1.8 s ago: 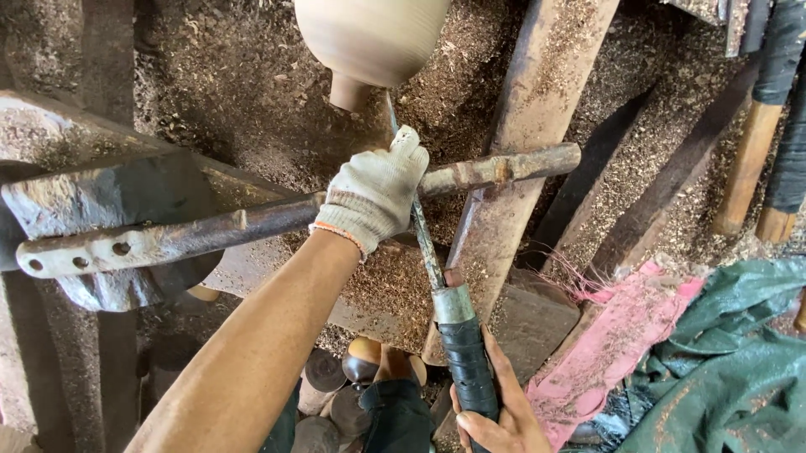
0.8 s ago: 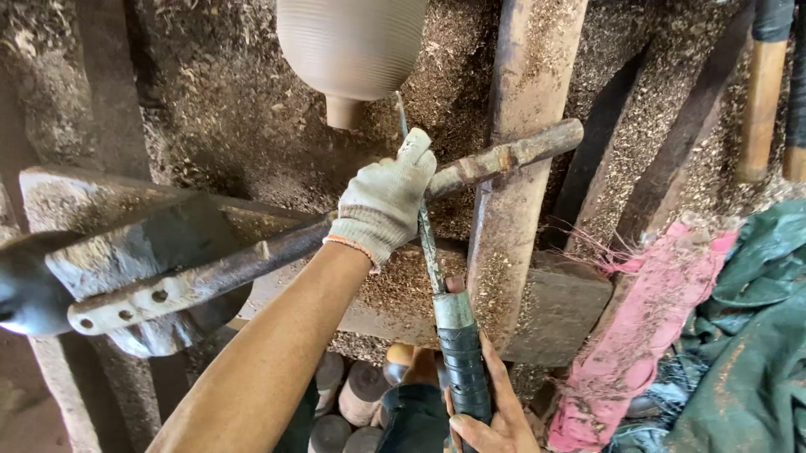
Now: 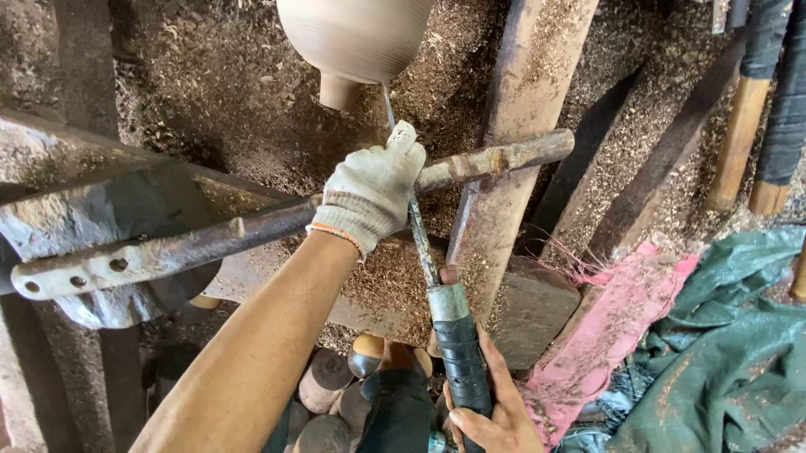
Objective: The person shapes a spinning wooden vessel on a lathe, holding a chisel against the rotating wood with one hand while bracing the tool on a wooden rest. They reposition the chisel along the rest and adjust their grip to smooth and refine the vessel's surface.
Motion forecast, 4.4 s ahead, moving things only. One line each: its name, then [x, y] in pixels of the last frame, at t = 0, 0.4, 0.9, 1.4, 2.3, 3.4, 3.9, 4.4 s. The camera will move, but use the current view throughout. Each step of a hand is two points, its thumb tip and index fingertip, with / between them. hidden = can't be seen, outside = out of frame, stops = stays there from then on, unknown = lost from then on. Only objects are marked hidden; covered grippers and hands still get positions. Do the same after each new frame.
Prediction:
long turning chisel with black-wrapped handle: [447, 301] [458, 296] [467, 294] [452, 302] [467, 317] [487, 285] [497, 280] [489, 285]
left hand: [402, 189]/[409, 165] [402, 189]/[410, 163] [402, 194]/[409, 173] [400, 192]/[410, 171] [418, 161]/[410, 167] [424, 209]/[423, 189] stops
right hand: [453, 410]/[477, 322] [475, 407]/[492, 317] [490, 402]/[500, 312] [465, 417]/[482, 326] [476, 445]/[521, 358] [513, 386]/[519, 300] [534, 375]/[530, 288] [521, 394]/[521, 303]

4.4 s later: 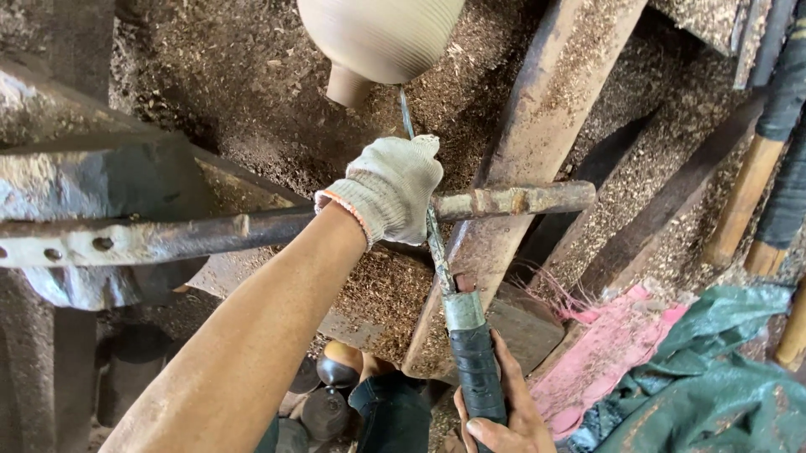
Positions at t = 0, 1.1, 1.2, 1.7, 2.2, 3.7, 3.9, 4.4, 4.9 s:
long turning chisel with black-wrapped handle: [462, 308] [461, 313] [464, 311] [475, 305] hidden [652, 303] [575, 295] [555, 308] [608, 320]
wooden tool rest bar with three holes: [287, 226] [287, 226] [287, 226] [287, 226] [254, 239] [251, 199] [298, 218] [337, 260] [337, 260]
left hand: [406, 223]/[408, 194] [407, 235]/[410, 202] [410, 235]/[412, 201] [412, 239]/[408, 200] [453, 199]/[418, 211] [251, 214]/[224, 198] [286, 241]/[258, 235] [439, 172]/[458, 127] [453, 190]/[439, 153]
right hand: [478, 430]/[491, 331] [473, 428]/[485, 330] [482, 420]/[490, 325] [506, 411]/[498, 315] unknown

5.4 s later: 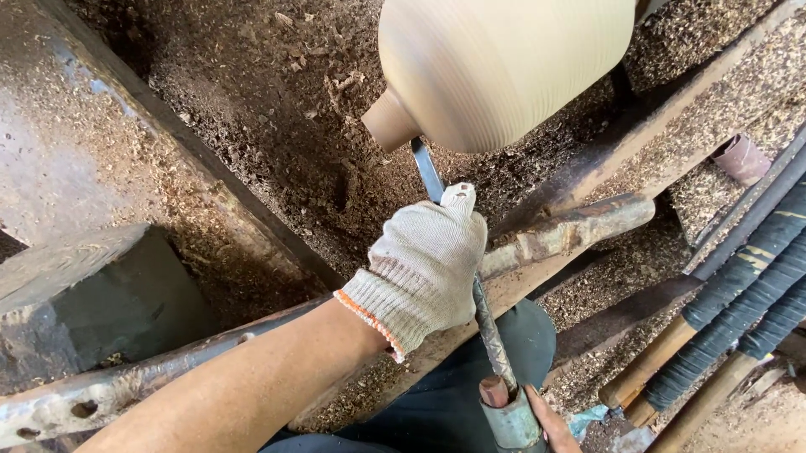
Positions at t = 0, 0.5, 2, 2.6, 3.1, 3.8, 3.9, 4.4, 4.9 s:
long turning chisel with black-wrapped handle: [510, 411] [510, 416] [487, 402] [433, 416] [459, 397] [468, 389] [467, 394] [459, 417] [430, 419]
left hand: [459, 291]/[456, 240] [461, 292]/[456, 231] [398, 273]/[429, 242] [411, 296]/[414, 256] [419, 294]/[416, 243] [430, 290]/[427, 242] [430, 290]/[427, 242] [426, 299]/[429, 257] [420, 295]/[428, 253]
right hand: [532, 412]/[525, 386] [531, 425]/[526, 390] [497, 437]/[512, 396] outside/[476, 418] [489, 421]/[479, 404] [493, 419]/[495, 373] [489, 425]/[496, 374] outside/[500, 409] outside/[475, 427]

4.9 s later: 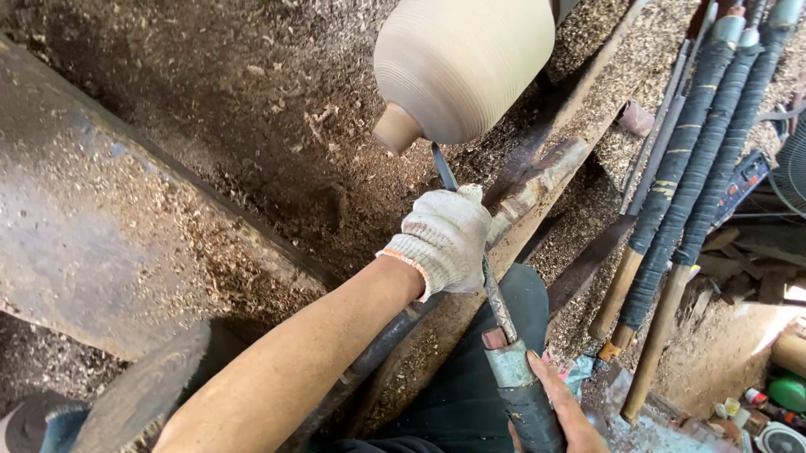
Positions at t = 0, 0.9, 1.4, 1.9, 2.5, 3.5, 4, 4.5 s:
long turning chisel with black-wrapped handle: [508, 362] [528, 328] [527, 319] [531, 323] [511, 348] [556, 321] [546, 331] [548, 322]
left hand: [466, 266]/[458, 231] [479, 256]/[471, 230] [480, 253]/[469, 221] [480, 254]/[470, 227] [470, 257]/[463, 235] [500, 246]/[485, 223] stops
right hand: [518, 417]/[536, 357] [552, 337]/[535, 322] [535, 356]/[537, 300] [542, 366]/[545, 306] [531, 403]/[535, 348] [578, 383]/[559, 308] [560, 404]/[551, 318] [565, 371]/[562, 313]

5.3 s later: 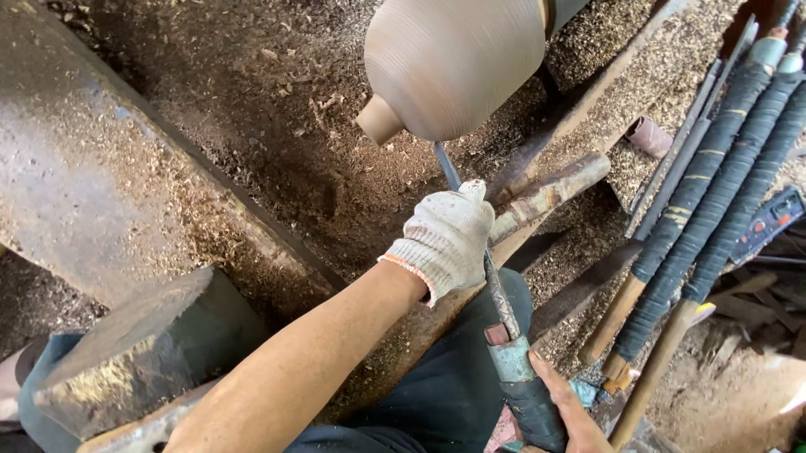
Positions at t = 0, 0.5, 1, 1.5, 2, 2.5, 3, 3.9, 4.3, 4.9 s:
long turning chisel with black-wrapped handle: [510, 357] [511, 356] [534, 335] [542, 315] [534, 322] [527, 337] [505, 338] [549, 319] [541, 319] [529, 325]
left hand: [477, 258]/[466, 235] [477, 257]/[470, 232] [480, 257]/[469, 228] [481, 252]/[467, 224] [475, 248]/[461, 227] [487, 253]/[473, 228] [482, 244]/[479, 221] [498, 247]/[481, 223] [500, 249]/[486, 220] [499, 240]/[495, 215]
right hand: [520, 440]/[538, 363] [514, 441]/[540, 357] [552, 396]/[562, 328] [564, 371]/[557, 295] [559, 398]/[554, 313] [545, 420]/[546, 336] [513, 431]/[526, 349] [571, 390]/[551, 313] [558, 396]/[543, 319] [534, 402]/[535, 328]

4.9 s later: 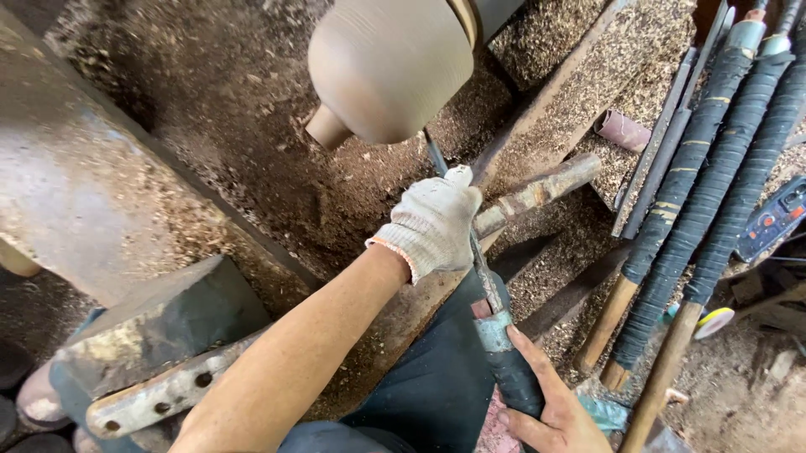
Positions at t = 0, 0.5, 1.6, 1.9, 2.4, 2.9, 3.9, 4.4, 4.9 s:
long turning chisel with black-wrapped handle: [494, 331] [589, 337] [716, 270] [683, 288] [628, 319] [588, 322] [542, 223] [528, 237] [517, 247]
wooden tool rest bar with three holes: [350, 289] [350, 289] [350, 289] [350, 289] [306, 263] [301, 267] [273, 281] stops
left hand: [459, 242]/[456, 218] outside/[400, 421] [308, 155]/[281, 118] [310, 177]/[275, 137] [269, 280]/[255, 270] [298, 304]/[271, 282] [434, 165]/[416, 130] [432, 166]/[422, 134] [429, 161]/[426, 127]
right hand: [503, 415]/[508, 336] [594, 419]/[620, 339] [670, 449]/[677, 376] [729, 396]/[745, 340] [654, 390]/[619, 313] [612, 391]/[604, 296] [584, 286]/[538, 192] [559, 303]/[532, 205] [541, 314]/[524, 215]

